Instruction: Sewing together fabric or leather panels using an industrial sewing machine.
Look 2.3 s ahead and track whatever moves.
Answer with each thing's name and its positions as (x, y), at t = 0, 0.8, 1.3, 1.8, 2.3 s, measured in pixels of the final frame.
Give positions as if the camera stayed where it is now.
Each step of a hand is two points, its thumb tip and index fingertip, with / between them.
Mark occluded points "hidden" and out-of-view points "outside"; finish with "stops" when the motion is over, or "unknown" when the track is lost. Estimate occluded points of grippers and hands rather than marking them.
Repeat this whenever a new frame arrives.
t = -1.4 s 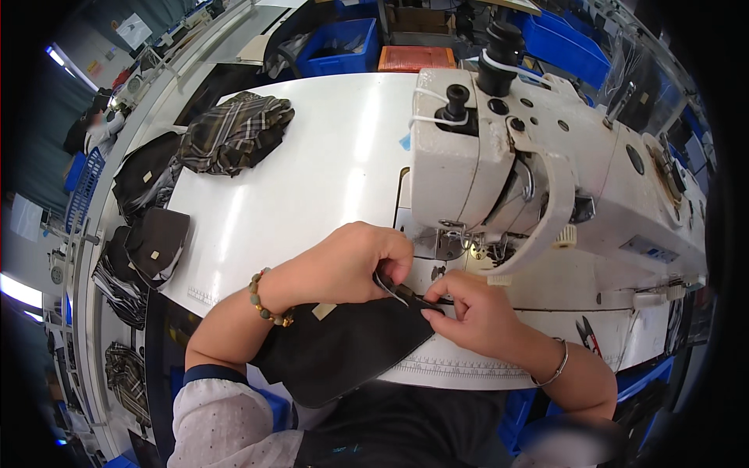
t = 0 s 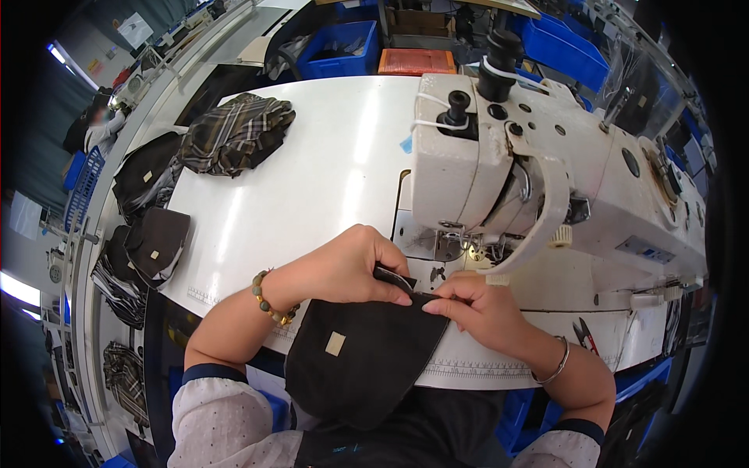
dark fabric panel with beige label: (360, 351) (353, 346) (336, 305) (325, 248) (328, 244)
left hand: (402, 304)/(403, 286) (407, 302)/(408, 293) (404, 264)/(402, 239) (413, 265)/(424, 231) (413, 255)/(417, 229)
right hand: (428, 310)/(436, 307) (435, 297)/(437, 295) (439, 306)/(414, 290) (444, 283)/(428, 264) (448, 273)/(435, 254)

